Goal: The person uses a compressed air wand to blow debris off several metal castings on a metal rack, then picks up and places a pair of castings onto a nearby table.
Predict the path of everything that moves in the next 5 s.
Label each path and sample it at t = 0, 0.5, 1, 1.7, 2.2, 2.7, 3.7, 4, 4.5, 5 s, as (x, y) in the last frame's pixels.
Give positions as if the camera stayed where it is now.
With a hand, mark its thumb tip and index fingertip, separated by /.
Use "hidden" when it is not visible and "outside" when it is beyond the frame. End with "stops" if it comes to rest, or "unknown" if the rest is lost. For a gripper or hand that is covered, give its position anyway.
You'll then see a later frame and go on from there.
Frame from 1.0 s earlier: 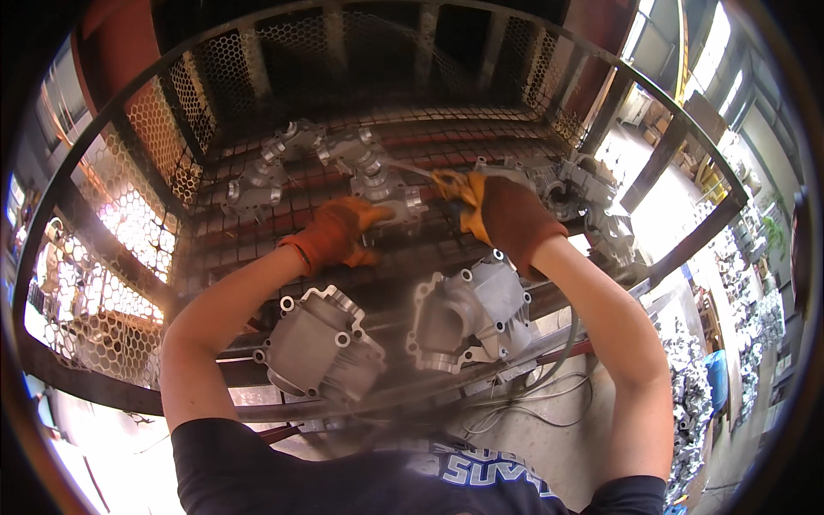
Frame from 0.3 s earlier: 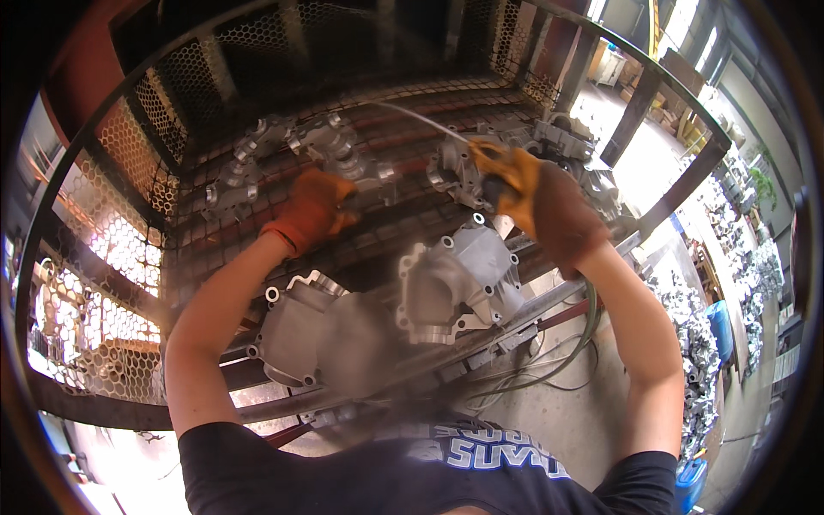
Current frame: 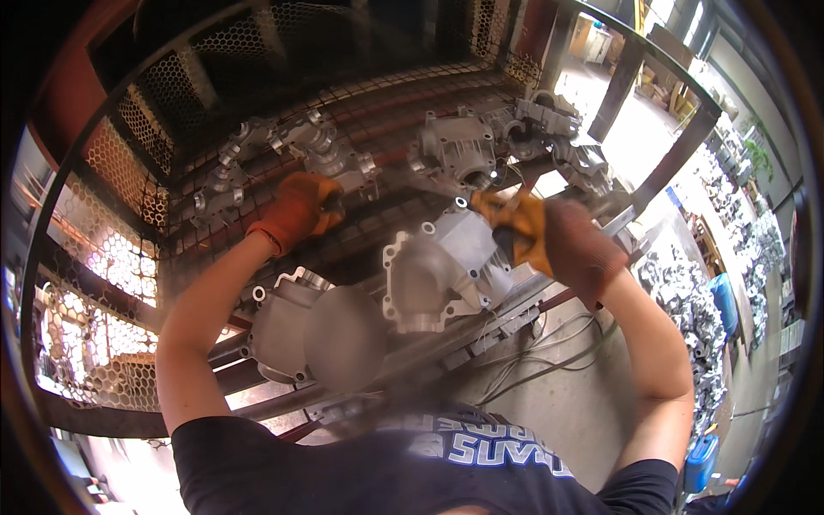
compressed air wand: (489, 206) (533, 181) (475, 178) (488, 174) (509, 197) (561, 195) (290, 132) (308, 118) (310, 145) (307, 131)
grey aluminium housing casting: (348, 176) (308, 118) (313, 122) (282, 91) (327, 117) (342, 113) (239, 143) (239, 143) (235, 151) (239, 156)
grey aluminium housing casting: (218, 201) (218, 201) (218, 201) hidden hidden hidden (216, 202) (222, 195) (268, 203) (268, 203)
left hand: (338, 214)/(337, 192) (293, 104)/(291, 98) (307, 162)/(308, 112) (271, 106)/(270, 88) (291, 99)/(304, 95) (325, 115)/(321, 88) (229, 228)/(222, 200) (225, 210)/(219, 194) (231, 165)/(229, 162) (220, 184)/(231, 164)
right hand: (509, 232)/(514, 209) (535, 220)/(541, 201) (494, 222)/(503, 198) (498, 214)/(501, 194) (533, 240)/(530, 208) (566, 239)/(571, 214) (335, 142)/(343, 135) (356, 159)/(350, 119) (331, 149)/(344, 126) (344, 147)/(348, 129)

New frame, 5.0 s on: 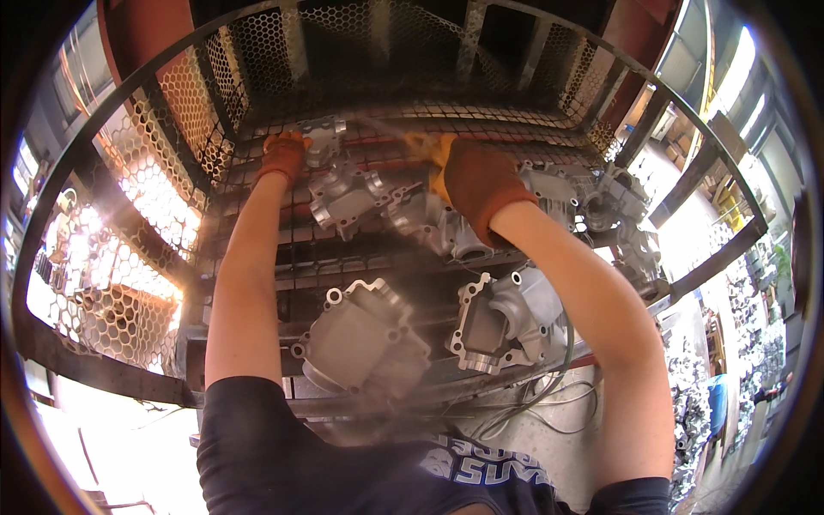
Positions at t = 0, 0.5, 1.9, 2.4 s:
compressed air wand: (417, 143) (422, 137) (560, 254) (534, 256)
grey aluminium housing casting: (319, 139) hidden (357, 148) hidden
grey aluminium housing casting: (348, 198) (348, 198) (299, 166) (244, 103)
left hand: (291, 160)/(307, 144) (309, 146)/(320, 145) (344, 189)/(333, 160) (227, 95)/(233, 90)
right hand: (451, 173)/(456, 155) (447, 177)/(460, 167) (564, 305)/(566, 277) (534, 290)/(528, 276)

